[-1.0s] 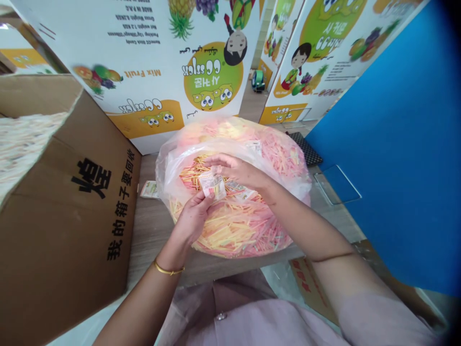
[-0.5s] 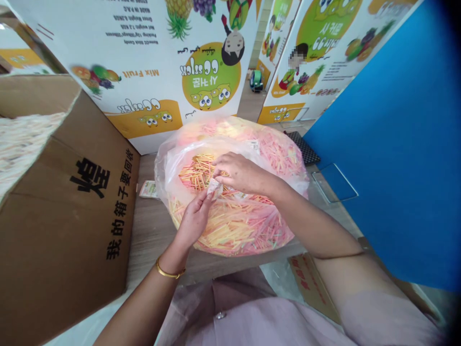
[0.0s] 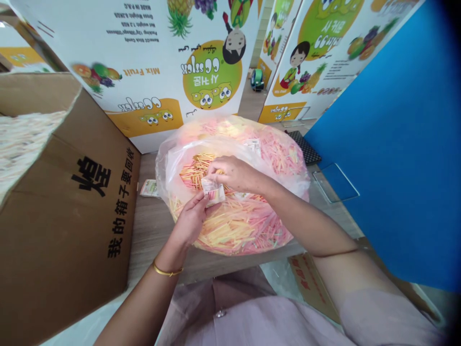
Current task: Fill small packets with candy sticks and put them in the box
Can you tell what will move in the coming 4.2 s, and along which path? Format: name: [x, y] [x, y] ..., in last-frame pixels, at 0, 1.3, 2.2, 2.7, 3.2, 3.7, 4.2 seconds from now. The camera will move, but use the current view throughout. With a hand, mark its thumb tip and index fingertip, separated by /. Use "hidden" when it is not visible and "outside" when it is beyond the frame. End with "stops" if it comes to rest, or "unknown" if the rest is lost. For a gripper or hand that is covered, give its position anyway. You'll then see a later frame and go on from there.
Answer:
small white candy packet: [213, 191] [257, 148] [254, 145] stops
small white candy packet: hidden [243, 184] [238, 185] [238, 189] [236, 201] [231, 218] [231, 218]
left hand: [213, 195]/[215, 190] [219, 197]/[218, 194] [217, 202]/[217, 196] [224, 209]/[220, 213] [224, 209]/[224, 210] [218, 220]/[221, 219] [219, 223]/[224, 220]
right hand: [209, 174]/[210, 179] [256, 143]/[255, 142] [244, 187]/[242, 188] [242, 186]/[244, 184] unknown

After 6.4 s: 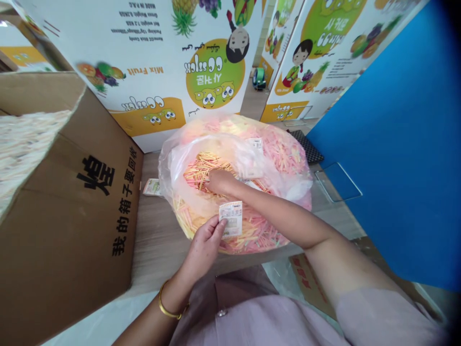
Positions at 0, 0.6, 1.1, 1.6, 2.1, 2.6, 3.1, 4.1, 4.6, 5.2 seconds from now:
small white candy packet: [230, 219] [220, 211] [220, 215] [215, 204] [217, 189] [217, 184] [223, 185] [224, 188] [224, 186] [222, 190]
small bunch of candy sticks: hidden [224, 176] [224, 171] [225, 170] [234, 175] [231, 179] [250, 158] [229, 174] [233, 170] [228, 173]
left hand: [230, 220]/[235, 215] [219, 211]/[223, 205] [220, 216]/[224, 211] [217, 207]/[219, 202] [218, 192]/[219, 189] [216, 192]/[215, 194] [218, 193]/[218, 194] [220, 193]/[222, 192] stops
right hand: [205, 182]/[212, 182] [220, 166]/[219, 169] [216, 175]/[218, 179] [218, 171]/[218, 174] [221, 181]/[228, 183] [226, 185]/[222, 174] [233, 153]/[237, 171] [227, 145]/[214, 170] [235, 144]/[224, 163] [219, 155]/[217, 171]

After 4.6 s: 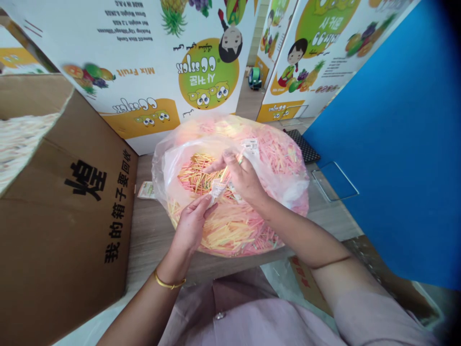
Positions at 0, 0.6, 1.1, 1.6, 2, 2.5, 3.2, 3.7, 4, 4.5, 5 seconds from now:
small white candy packet: [217, 189] [215, 193] [215, 190] [216, 192] [215, 192] [212, 190] [240, 171] [251, 163] [250, 163] [248, 165] [256, 170]
left hand: [213, 195]/[215, 194] [213, 195]/[216, 192] [210, 191]/[213, 187] [218, 196]/[219, 189] [213, 196]/[215, 191] [217, 200]/[215, 186] [213, 203]/[214, 191] [249, 168]/[242, 161] [243, 167]/[231, 170] [242, 174]/[236, 169] [245, 177]/[241, 158]
right hand: [226, 147]/[217, 166] [211, 159]/[210, 174] [214, 155]/[210, 173] [209, 170]/[207, 175] [215, 164]/[204, 166] [209, 172]/[202, 167] [249, 160]/[241, 159] [249, 154]/[246, 154] [248, 150]/[246, 151] [248, 135]/[252, 145] [245, 155]/[248, 153]

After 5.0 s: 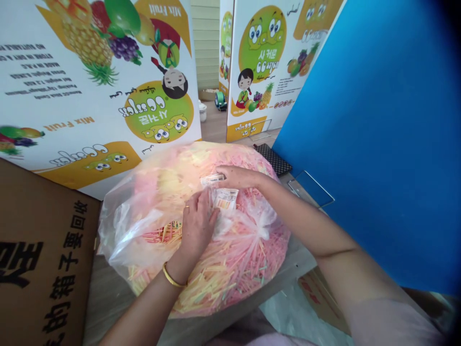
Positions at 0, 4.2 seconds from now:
small white candy packet: [212, 180] [209, 204]
small white candy packet: [225, 199] [216, 208]
left hand: [215, 209]/[208, 190] [226, 220]/[222, 198]
right hand: [211, 186]/[216, 182] [213, 221]/[202, 178]

